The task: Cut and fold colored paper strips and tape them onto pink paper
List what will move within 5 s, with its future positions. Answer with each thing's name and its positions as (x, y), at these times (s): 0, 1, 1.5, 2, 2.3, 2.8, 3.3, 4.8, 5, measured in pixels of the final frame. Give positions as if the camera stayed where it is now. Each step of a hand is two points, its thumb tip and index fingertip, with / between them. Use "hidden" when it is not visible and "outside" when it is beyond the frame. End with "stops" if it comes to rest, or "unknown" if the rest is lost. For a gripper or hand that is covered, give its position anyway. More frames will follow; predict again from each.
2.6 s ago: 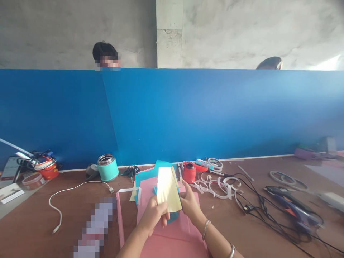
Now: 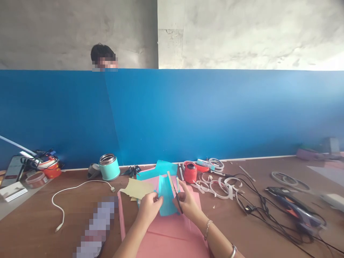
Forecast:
yellow paper sheet: (137, 188) (137, 188) (137, 188) (137, 188) (144, 175) (149, 172) (143, 181) stops
black-handled scissors: (178, 199) (187, 190) (188, 191) (187, 190) (186, 187) (186, 188) (185, 187) hidden hidden
folded blue paper piece: (166, 196) (145, 187) (148, 185) (154, 180) (158, 177) (154, 169) (147, 171) stops
blue paper strip: hidden (169, 202) (169, 202) (169, 202) (169, 202) (169, 202) (169, 202) (165, 208) (164, 218)
left hand: (161, 195)/(155, 204) (149, 196)/(150, 187) (146, 197)/(152, 188) unknown
right hand: (175, 200)/(177, 181) (189, 193)/(191, 194) (192, 195)/(193, 193) (191, 194)/(191, 193) (190, 194)/(190, 192) (190, 195)/(188, 188) (189, 195)/(188, 188) (184, 195)/(177, 189) (185, 194)/(179, 188)

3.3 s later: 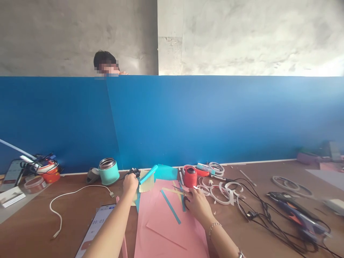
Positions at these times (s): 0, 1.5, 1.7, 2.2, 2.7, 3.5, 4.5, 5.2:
blue paper strip: (171, 207) (165, 214) (164, 225) (164, 221) (166, 227) stops
pink paper sheet: (169, 216) (168, 221) (169, 229) (168, 227) (168, 224) stops
left hand: (134, 179)/(136, 178) (175, 225)/(172, 206) (174, 234)/(168, 211) (169, 228)/(171, 216) (162, 226)/(164, 230) (164, 222)/(167, 229) stops
right hand: (190, 200)/(188, 193) (184, 200)/(177, 195) (186, 199)/(180, 193) (178, 208)/(178, 200) (194, 191)/(190, 189) (191, 188)/(187, 191) (187, 173)/(193, 169) (187, 178)/(191, 172)

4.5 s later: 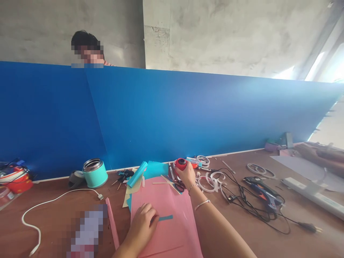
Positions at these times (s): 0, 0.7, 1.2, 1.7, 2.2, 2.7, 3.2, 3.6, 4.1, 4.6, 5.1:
blue paper strip: (161, 219) (161, 219) (161, 219) (159, 211) (153, 215) stops
thin white tape roll: (207, 184) (207, 184) (204, 181) (191, 181) (171, 182) (156, 201) (157, 203) (160, 197) (159, 199) (164, 196) (167, 193)
left hand: (156, 215)/(159, 220) (156, 215)/(158, 220) (157, 216)/(158, 217) (156, 211)/(160, 209) (156, 203)/(157, 192) (151, 203)/(154, 192) (150, 200)/(152, 194) (148, 205)/(151, 191) (147, 201)/(149, 203) (145, 199)/(145, 197) (144, 198)/(144, 200)
right hand: (177, 167)/(182, 163) (177, 171)/(180, 165) (203, 186)/(202, 185) unknown

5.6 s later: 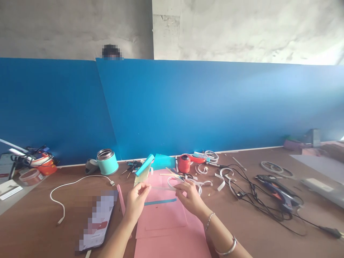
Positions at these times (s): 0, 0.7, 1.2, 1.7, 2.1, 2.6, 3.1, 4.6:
thin white tape roll: (176, 183) (178, 181) (179, 177) (179, 181) (180, 181) (182, 181) (186, 179) (204, 182)
white tape strip: (162, 188) (163, 189) (163, 185) (162, 188) (163, 188) (163, 187) (165, 184) (162, 208)
left hand: (150, 186)/(150, 188) (153, 188)/(151, 191) (152, 185)/(151, 188) (150, 186)/(149, 190) (150, 186)/(149, 189) (150, 186)/(149, 190) (151, 187)/(152, 188) (148, 203)/(147, 205)
right hand: (179, 190)/(174, 196) (178, 188)/(175, 189) (180, 183)/(178, 185) (183, 188)/(180, 192) (184, 188)/(181, 192) (185, 187)/(181, 190) (185, 182)/(183, 185) (178, 211)/(172, 194)

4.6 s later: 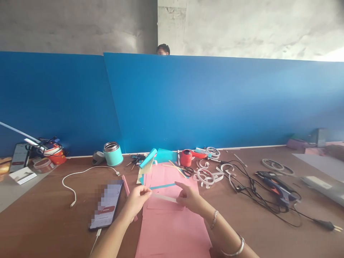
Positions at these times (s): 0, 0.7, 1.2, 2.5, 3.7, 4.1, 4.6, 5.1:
white tape strip: (164, 198) (165, 200) (164, 205) stops
left hand: (151, 192)/(150, 195) (150, 197)/(149, 197) (148, 205)/(148, 196) (145, 207)/(148, 199) stops
right hand: (179, 201)/(174, 186) (182, 202)/(176, 190) (184, 206)/(176, 194) (184, 207)/(176, 195) stops

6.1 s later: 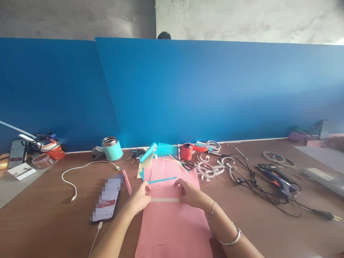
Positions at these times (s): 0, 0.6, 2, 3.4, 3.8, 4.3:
left hand: (147, 201)/(150, 192) (146, 200)/(150, 192) (144, 200)/(150, 192) (166, 203)/(172, 195) (169, 217)/(168, 194) (152, 194)/(160, 192)
right hand: (186, 201)/(176, 188) (186, 202)/(175, 189) (186, 202)/(175, 189) (178, 198)/(185, 193) (180, 197)/(190, 186) (182, 192)/(187, 182)

